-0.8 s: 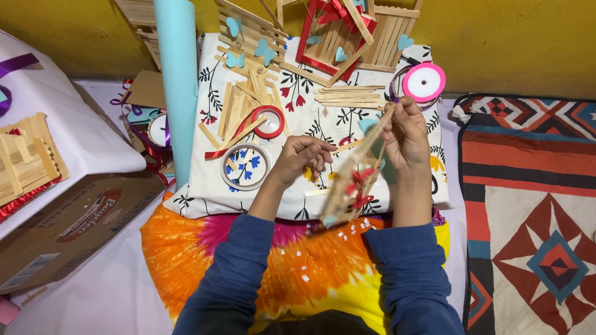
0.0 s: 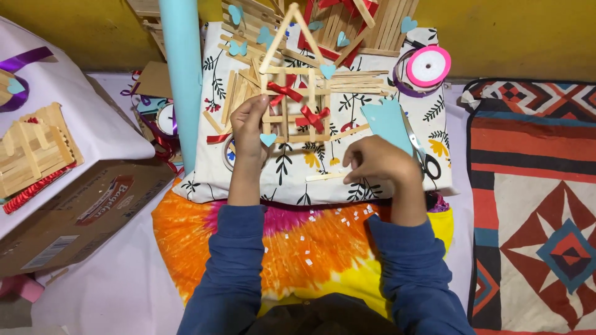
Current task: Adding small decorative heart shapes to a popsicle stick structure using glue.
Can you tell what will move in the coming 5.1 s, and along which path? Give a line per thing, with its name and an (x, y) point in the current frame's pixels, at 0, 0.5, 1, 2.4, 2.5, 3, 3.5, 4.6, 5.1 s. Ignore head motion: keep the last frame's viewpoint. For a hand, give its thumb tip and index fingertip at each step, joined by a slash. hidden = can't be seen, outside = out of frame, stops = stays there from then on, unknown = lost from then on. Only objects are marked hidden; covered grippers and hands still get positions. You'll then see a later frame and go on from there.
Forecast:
house-shaped popsicle stick lattice with red bows and blue hearts: (295, 93) (317, 113) (327, 132) stops
pale popsicle stick: (327, 176) (360, 168) (340, 117) (315, 119) (316, 121) (329, 124) (325, 116) (300, 151) (299, 152)
wooden popsicle stick: (347, 133) (347, 133) hidden (364, 140) (368, 142) (362, 85) (354, 87) stops
left hand: (262, 95)/(267, 100) (296, 109)/(299, 112) (328, 119)/(324, 112) (291, 104)/(289, 113) (291, 104)/(290, 113) (305, 108)/(306, 115) (323, 115)/(323, 114) (327, 131)/(323, 133) (327, 131)/(319, 135)
right hand: (345, 182)/(348, 170) (378, 178)/(375, 169) (351, 128)/(346, 122) (368, 142)/(369, 140) (380, 152)/(381, 145) (380, 88)/(379, 85) (331, 126)/(327, 116) (330, 125)/(326, 118) (331, 123)/(330, 113)

